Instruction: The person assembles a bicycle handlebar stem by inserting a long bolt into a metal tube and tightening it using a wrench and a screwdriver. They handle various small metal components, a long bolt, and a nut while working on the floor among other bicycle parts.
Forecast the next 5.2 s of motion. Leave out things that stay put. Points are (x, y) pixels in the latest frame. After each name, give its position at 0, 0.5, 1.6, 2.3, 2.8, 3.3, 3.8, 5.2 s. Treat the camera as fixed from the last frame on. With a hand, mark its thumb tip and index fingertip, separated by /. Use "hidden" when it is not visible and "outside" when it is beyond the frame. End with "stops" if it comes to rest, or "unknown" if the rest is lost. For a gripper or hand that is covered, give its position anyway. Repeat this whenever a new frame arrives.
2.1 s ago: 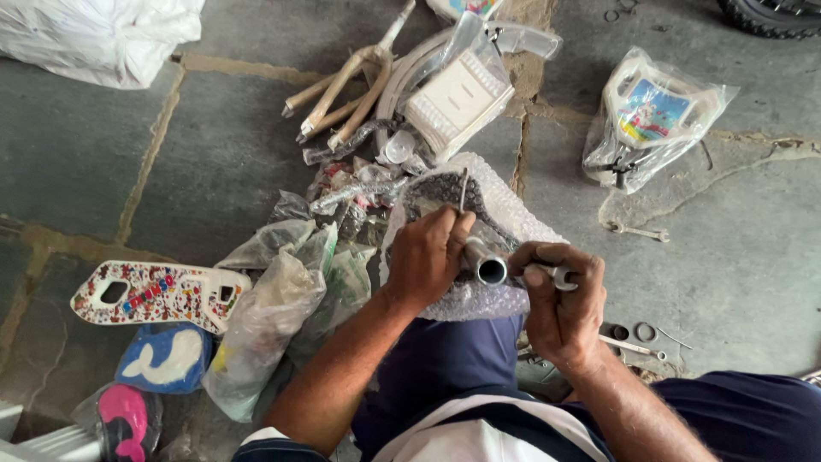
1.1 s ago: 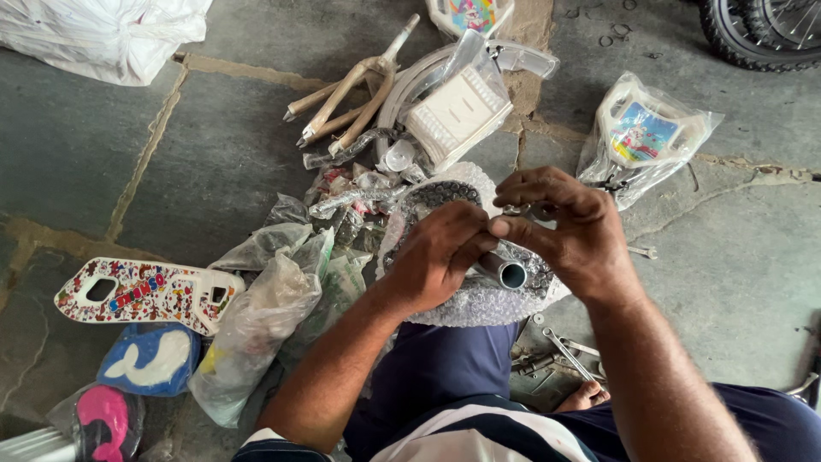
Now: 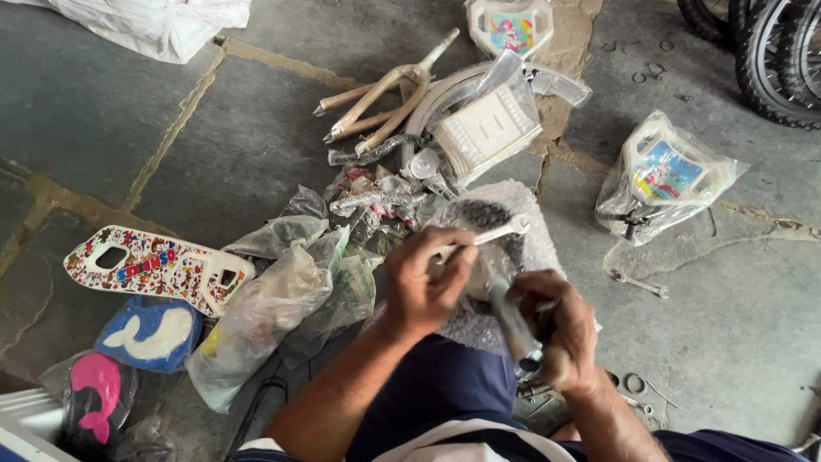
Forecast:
shiny combination wrench: (481, 239) (455, 269) (505, 257) (512, 258) (490, 280) (468, 271) (475, 261) (473, 252)
dark open-ended wrench: (545, 321) (568, 284) (554, 284) (551, 282) (547, 286) (554, 271) (554, 270) (548, 267)
left hand: (468, 246)/(469, 241) (453, 268)/(445, 262) (508, 253)/(511, 241) (522, 261)/(520, 250) (508, 280)/(504, 266) (482, 271)/(485, 263) (483, 271)/(478, 259) (470, 259)/(484, 242)
right hand: (555, 367)/(520, 286) (605, 328)/(549, 257) (583, 324)/(535, 255) (580, 316)/(533, 257) (568, 319)/(529, 254) (593, 298)/(533, 246) (595, 298)/(533, 246) (582, 289)/(525, 247)

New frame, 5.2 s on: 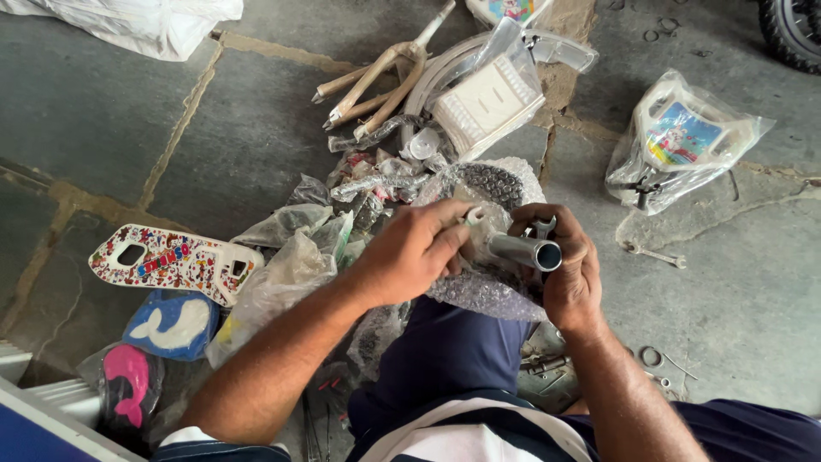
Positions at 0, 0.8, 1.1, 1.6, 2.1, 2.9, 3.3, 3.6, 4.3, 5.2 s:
bubble-wrapped bicycle saddle with metal post: (488, 237) (487, 248) (480, 245) (488, 234) (472, 230) (479, 231) (486, 238) (486, 237) (475, 231) (471, 231)
shiny combination wrench: (467, 223) (497, 222) (479, 218) (430, 273) hidden hidden (435, 211) (469, 203) hidden hidden
dark open-ended wrench: (543, 234) (545, 207) (512, 195) (574, 231) (540, 250) (553, 292) (542, 296) (534, 298) (517, 304) (511, 298)
left hand: (464, 231)/(478, 213) (525, 227)/(532, 223) (513, 212)/(515, 212) (463, 266)/(468, 229) (469, 264)/(473, 229) (483, 265)/(487, 230) (448, 194)/(482, 192) (487, 212)/(479, 179) (467, 283)/(477, 233) (470, 268)/(474, 247)
right hand: (576, 253)/(521, 215) (550, 219)/(563, 197) (526, 282)/(526, 240) (583, 224)/(586, 209) (533, 249)/(546, 224) (533, 272)/(538, 241) (511, 277)/(522, 242) (513, 279)/(520, 244) (509, 280)/(520, 244) (509, 270)/(517, 238)

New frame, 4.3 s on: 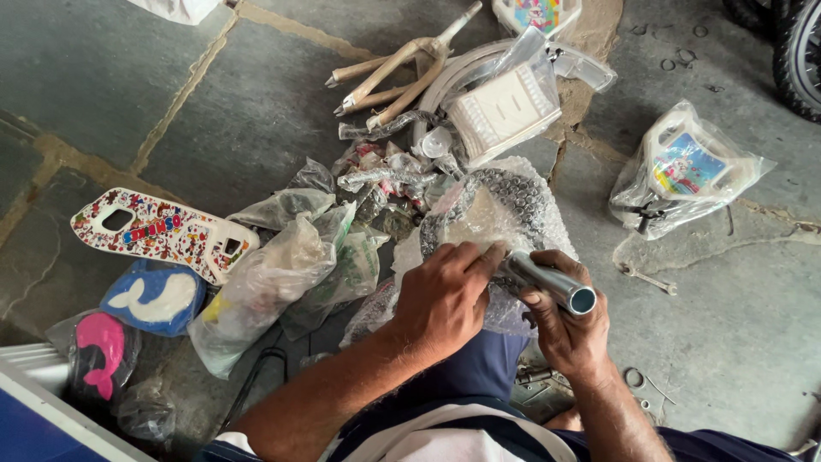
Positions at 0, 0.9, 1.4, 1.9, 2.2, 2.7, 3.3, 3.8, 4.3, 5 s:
shiny combination wrench: hidden hidden hidden hidden (470, 216) (477, 282) (460, 302) (456, 310) (529, 293) (614, 273)
dark open-ended wrench: (530, 317) (524, 310) (516, 313) (519, 310) (519, 309) (519, 309) (518, 310) (508, 345) (498, 382) (687, 255)
left hand: (479, 291)/(495, 241) (485, 276)/(490, 255) (478, 279)/(473, 268) (481, 268)/(492, 245) (478, 218)/(482, 206) (486, 286)/(472, 279) (476, 297)/(480, 282) (480, 301)/(497, 263) (484, 320)/(490, 269) (492, 269)/(487, 241)
right hand: (524, 292)/(538, 257) (525, 282)/(535, 250) (508, 288)/(519, 255) (515, 283)/(522, 251) (518, 282)/(529, 248) (523, 283)/(530, 250) (513, 286)/(524, 252) (503, 289)/(522, 254) (494, 300)/(515, 266) (659, 255)/(666, 232)

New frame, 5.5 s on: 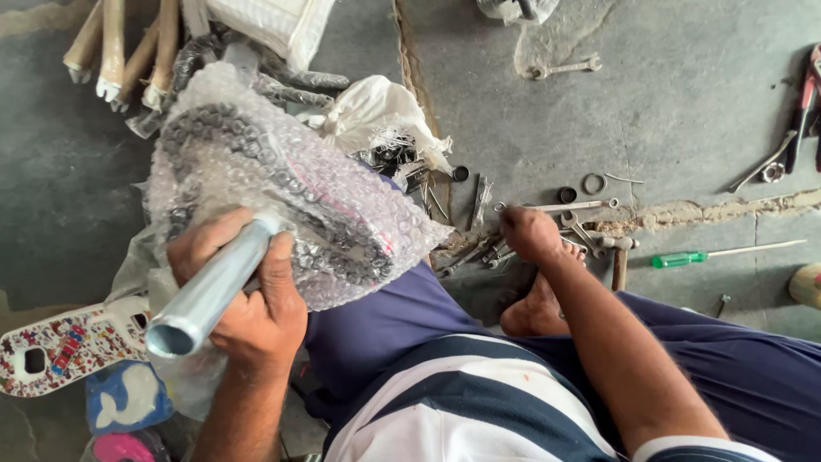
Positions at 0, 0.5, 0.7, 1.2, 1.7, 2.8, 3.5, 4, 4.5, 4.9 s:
bubble-wrapped bicycle saddle with metal post: (276, 199) (266, 196) (265, 196) (257, 197) (261, 193) (377, 248) (323, 244) (326, 240) (291, 266) (289, 257)
dark open-ended wrench: hidden hidden hidden hidden hidden (398, 185) (437, 125) (359, 169) (429, 234) (442, 215)
steel open-ended wrench: hidden hidden hidden hidden hidden (342, 182) (325, 185) (308, 168) (272, 192) (208, 255)
left hand: (287, 228)/(244, 217) (255, 224)/(212, 218) (255, 225)/(214, 218) (240, 223)/(194, 219) (245, 224)/(198, 215) (367, 189)/(363, 169) (264, 180)/(271, 157) (326, 184)/(329, 144) (283, 200)/(259, 152) (236, 255)/(173, 236)
right hand: (506, 222)/(503, 213) (509, 250)/(510, 245) (507, 246)/(511, 246) (470, 257)/(472, 254) (462, 258)/(464, 250) (400, 209)/(388, 205) (437, 130)/(399, 104) (356, 208)/(341, 175) (341, 279)/(347, 214) (362, 255)/(365, 194)

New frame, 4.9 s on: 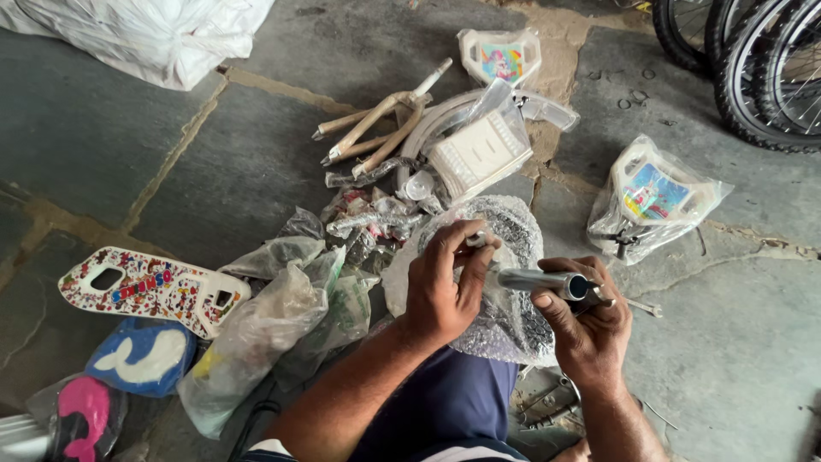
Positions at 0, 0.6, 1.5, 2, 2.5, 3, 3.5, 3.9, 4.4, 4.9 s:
dark open-ended wrench: (594, 295) (577, 297) (572, 292) (577, 301) (600, 290) (604, 290) (584, 319) (595, 322) (585, 319) (583, 322)
steel open-ended wrench: (477, 241) (493, 253) (498, 252) (484, 265) (483, 290) (474, 291) (479, 271) (480, 258) (502, 264) hidden
left hand: (484, 250)/(477, 223) (503, 261)/(497, 252) (504, 264)/(500, 248) (496, 266)/(500, 257) (500, 289)/(502, 272) (486, 294)/(490, 276) (475, 303)/(475, 269) (471, 278)/(474, 268) (512, 273)/(510, 266) (525, 252)/(514, 247)
right hand: (533, 294)/(547, 267) (511, 295)/(528, 264) (506, 288)/(524, 259) (515, 293)/(530, 259) (538, 283)/(548, 256) (541, 286)/(552, 259) (517, 308)/(535, 269) (524, 314)/(543, 278) (516, 311)/(534, 277) (513, 311)/(531, 278)

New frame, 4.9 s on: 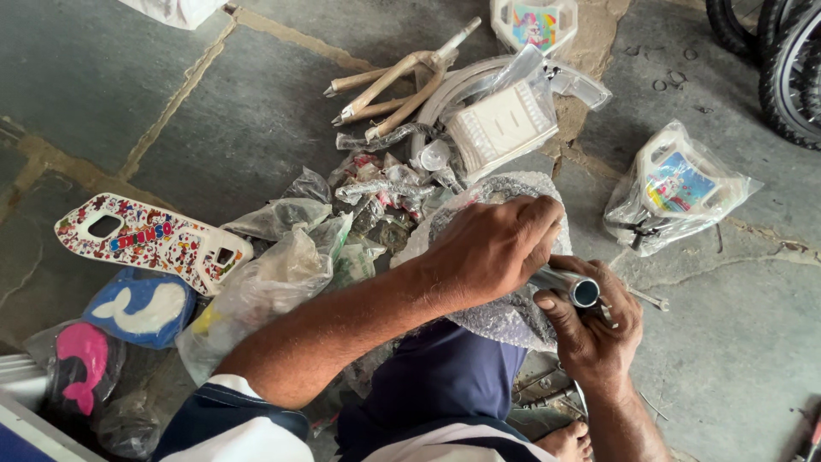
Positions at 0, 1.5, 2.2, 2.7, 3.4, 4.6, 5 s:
bubble-wrapped bicycle saddle with metal post: (503, 263) (513, 250) (516, 251) (507, 250) (511, 249) (497, 249) (497, 248)
dark open-ended wrench: (607, 316) (548, 301) (616, 297) (576, 297) (568, 240) (610, 309) (592, 299)
steel open-ended wrench: hidden (506, 248) (506, 242) (512, 244) (515, 257) (524, 235) (533, 251)
left hand: (554, 235)/(542, 228) (526, 301)/(518, 256) (536, 290)/(516, 252) (542, 296)/(532, 242) (546, 309)/(534, 236) (551, 292)/(531, 238) (552, 309)/(530, 240)
right hand: (532, 296)/(555, 263) (511, 288)/(532, 258) (622, 297)/(599, 279) (549, 292)/(592, 275) (564, 236)/(598, 204) (587, 296)/(626, 280) (581, 285)/(592, 269)

